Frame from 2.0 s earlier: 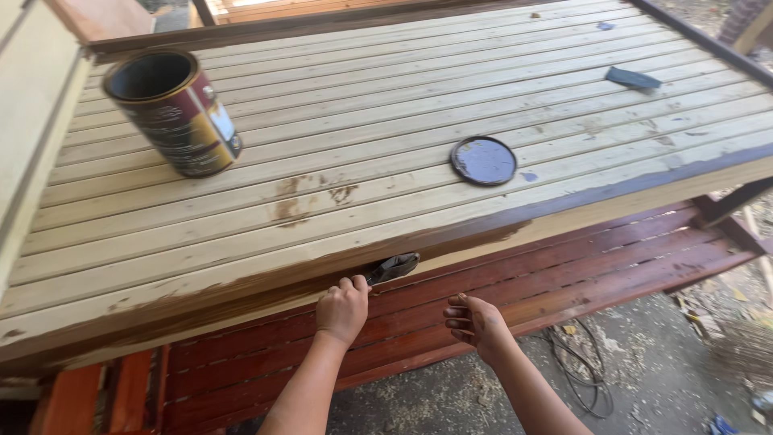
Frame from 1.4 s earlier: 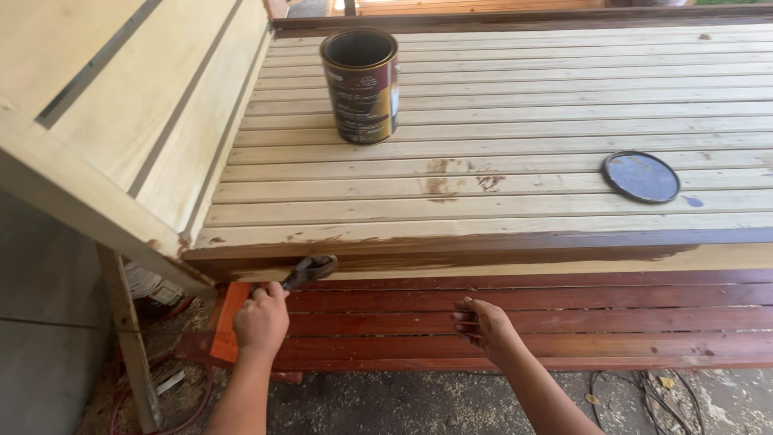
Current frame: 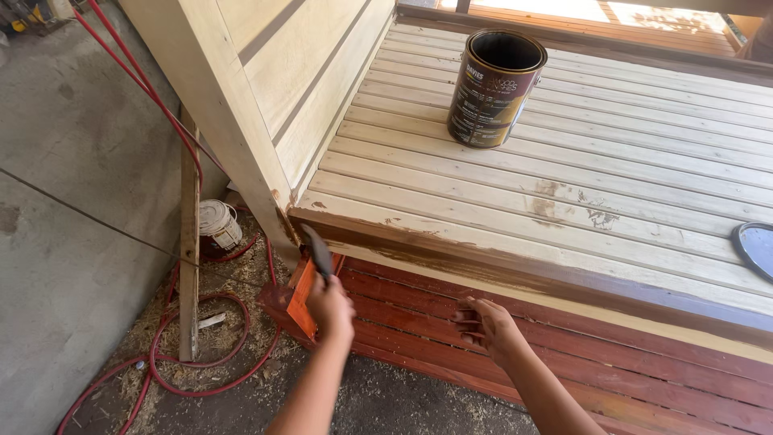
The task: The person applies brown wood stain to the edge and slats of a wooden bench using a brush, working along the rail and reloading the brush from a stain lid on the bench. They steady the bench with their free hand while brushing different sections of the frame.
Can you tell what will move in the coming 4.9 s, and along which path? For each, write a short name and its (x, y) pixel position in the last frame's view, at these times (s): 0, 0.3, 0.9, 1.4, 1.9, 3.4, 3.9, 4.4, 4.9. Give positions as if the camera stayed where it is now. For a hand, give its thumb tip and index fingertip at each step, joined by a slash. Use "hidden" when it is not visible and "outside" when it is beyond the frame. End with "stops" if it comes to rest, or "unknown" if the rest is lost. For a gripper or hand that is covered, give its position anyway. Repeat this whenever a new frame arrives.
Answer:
black paintbrush with yellow handle accent: (321, 257) (358, 251) (330, 262) (479, 312) (360, 258) outside outside outside outside
left hand: (334, 279)/(324, 265) (376, 271)/(379, 266) (326, 259)/(333, 263) (473, 314)/(481, 321) (368, 245)/(363, 252) outside outside outside outside
right hand: (472, 296)/(460, 302) (484, 300)/(471, 307) (498, 304)/(483, 312) (539, 323)/(521, 325) (532, 317)/(517, 322) outside outside outside outside

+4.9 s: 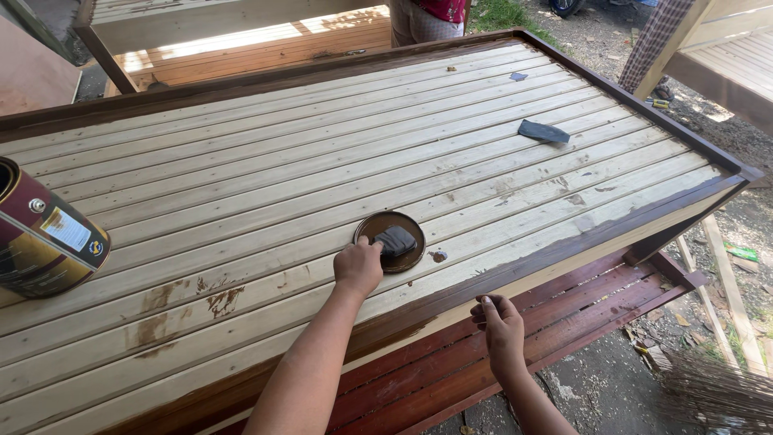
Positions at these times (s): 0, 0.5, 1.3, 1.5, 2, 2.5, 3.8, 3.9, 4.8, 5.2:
black paintbrush with yellow handle accent: (386, 242) (387, 239) (388, 236) (379, 239) (388, 232) (395, 247) (395, 240) (394, 239) (227, 326) outside
left hand: (374, 254)/(378, 249) (377, 250)/(376, 249) (386, 243)/(381, 249) (373, 246)/(375, 257) (376, 252)/(380, 236) (395, 255)/(387, 259) (382, 267)/(382, 258) (382, 264)/(379, 256) (213, 361)/(230, 362) outside
right hand: (487, 299)/(478, 298) (457, 308)/(448, 308) (488, 308)/(479, 308) (472, 300)/(461, 301) (472, 313)/(462, 312) (493, 317)/(483, 316) (492, 314)/(481, 313) (488, 313)/(477, 312) (326, 333)/(320, 338) (190, 422)/(190, 430)

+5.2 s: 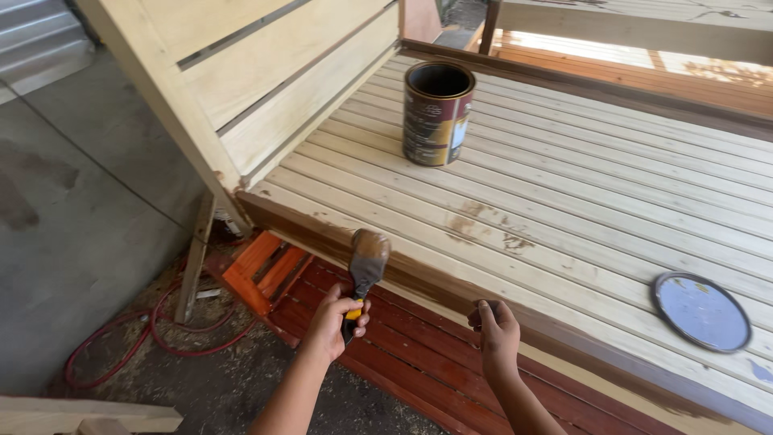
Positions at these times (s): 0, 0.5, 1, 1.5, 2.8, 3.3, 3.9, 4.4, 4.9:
black paintbrush with yellow handle accent: (362, 278) (306, 277) (308, 254) (263, 237) (398, 298) (301, 251) (289, 242) (264, 232) (343, 273)
left hand: (360, 301)/(356, 292) (320, 292)/(322, 286) (323, 257)/(327, 256) (279, 235)/(277, 235) (416, 309)/(402, 295) (313, 248)/(312, 245) (301, 246)/(300, 237) (274, 232)/(270, 221) (357, 283)/(347, 269)
right hand: (483, 300)/(473, 304) (401, 295)/(396, 299) (390, 283)/(386, 285) (379, 279)/(374, 282) (441, 310)/(435, 316) (418, 293)/(413, 298) (379, 278)/(375, 282) (397, 281)/(394, 286) (411, 316)/(409, 323)

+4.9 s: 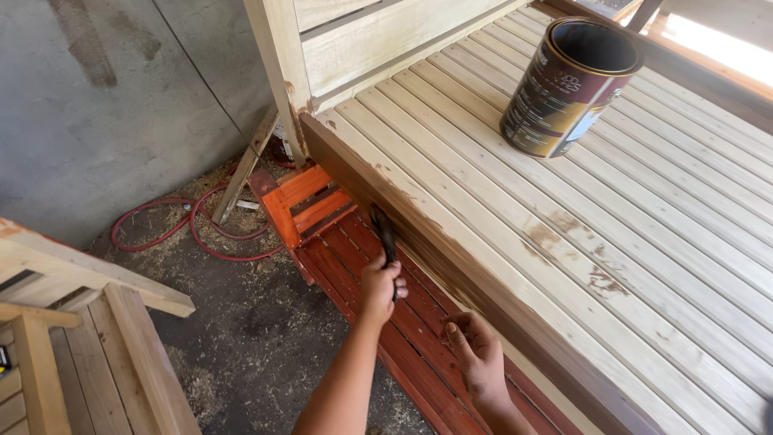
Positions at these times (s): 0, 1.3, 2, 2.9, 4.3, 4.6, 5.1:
black paintbrush with yellow handle accent: (388, 244) (347, 202) (339, 212) (385, 237) (510, 350) (504, 346) (410, 250)
left hand: (400, 261)/(393, 239) (354, 211)/(358, 216) (337, 225)/(342, 219) (392, 261)/(399, 255) (528, 389)/(517, 365) (515, 378)/(500, 351) (422, 280)/(421, 275)
right hand: (451, 324)/(444, 329) (427, 278)/(421, 280) (414, 257)/(409, 263) (410, 264)/(407, 265) (524, 295)/(530, 319) (518, 293)/(509, 277) (504, 276)/(515, 309)

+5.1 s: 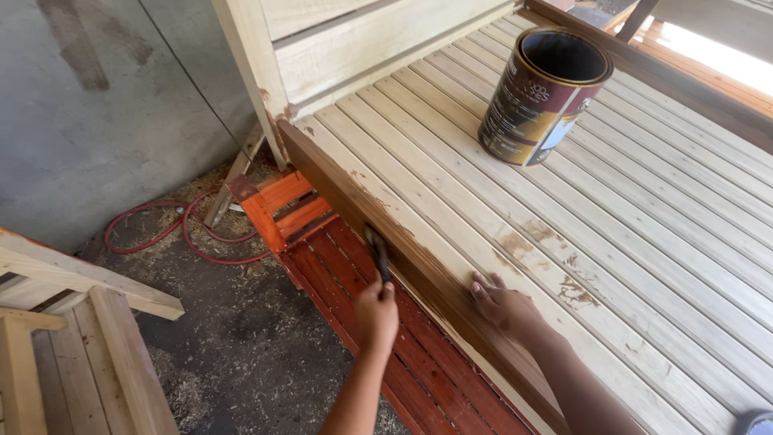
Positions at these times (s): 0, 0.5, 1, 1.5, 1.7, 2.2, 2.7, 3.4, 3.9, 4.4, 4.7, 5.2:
black paintbrush with yellow handle accent: (380, 257) (408, 286) (395, 270) (516, 395) (491, 375) (377, 270) (370, 265) (427, 325) (354, 270) (346, 268) (378, 270) (420, 345)
left hand: (391, 288)/(392, 282) (417, 316)/(417, 310) (406, 298)/(408, 292) outside/(514, 416) (511, 414)/(498, 390) (388, 284)/(388, 279) (379, 281)/(383, 284) (435, 353)/(439, 346) (353, 283)/(355, 288) (358, 281)/(343, 276) (395, 302)/(377, 277) (417, 379)/(414, 345)
right hand: (473, 285)/(486, 318) (472, 290)/(472, 277) (495, 312)/(485, 306) (503, 324)/(496, 310) (507, 318)/(494, 309) (491, 292)/(471, 283) (481, 294)/(462, 284) (480, 295)/(463, 285) stops

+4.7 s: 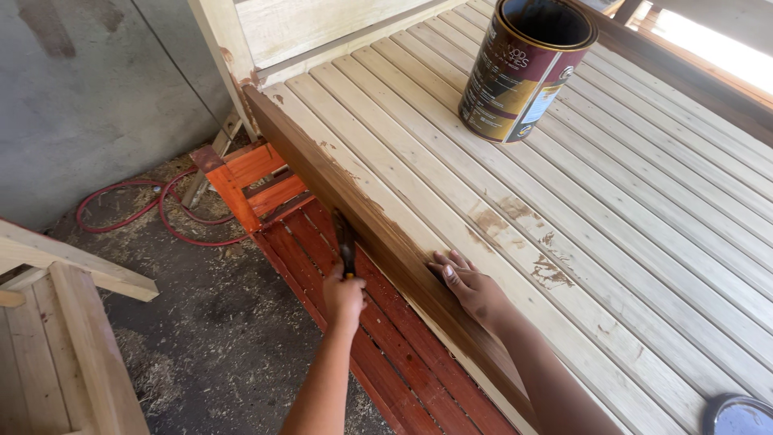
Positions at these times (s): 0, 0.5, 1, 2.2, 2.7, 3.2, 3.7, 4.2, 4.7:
black paintbrush with yellow handle accent: (345, 247) (389, 325) (356, 256) (460, 421) (405, 313) (454, 370) (442, 358) (447, 363) (449, 361)
left hand: (362, 279)/(345, 254) (384, 360)/(382, 325) (362, 269)/(367, 270) outside/(464, 419) (415, 328)/(416, 330) (466, 399)/(458, 382) (453, 382)/(453, 373) (460, 391)/(463, 400) (461, 384)/(465, 382)
right hand: (445, 269)/(432, 262) (444, 270)/(435, 262) (445, 272)/(437, 258) (534, 364)/(513, 344) (523, 355)/(503, 335) (521, 350)/(498, 335) (519, 358)/(499, 336) (522, 349)/(499, 335) (516, 355)/(497, 333)

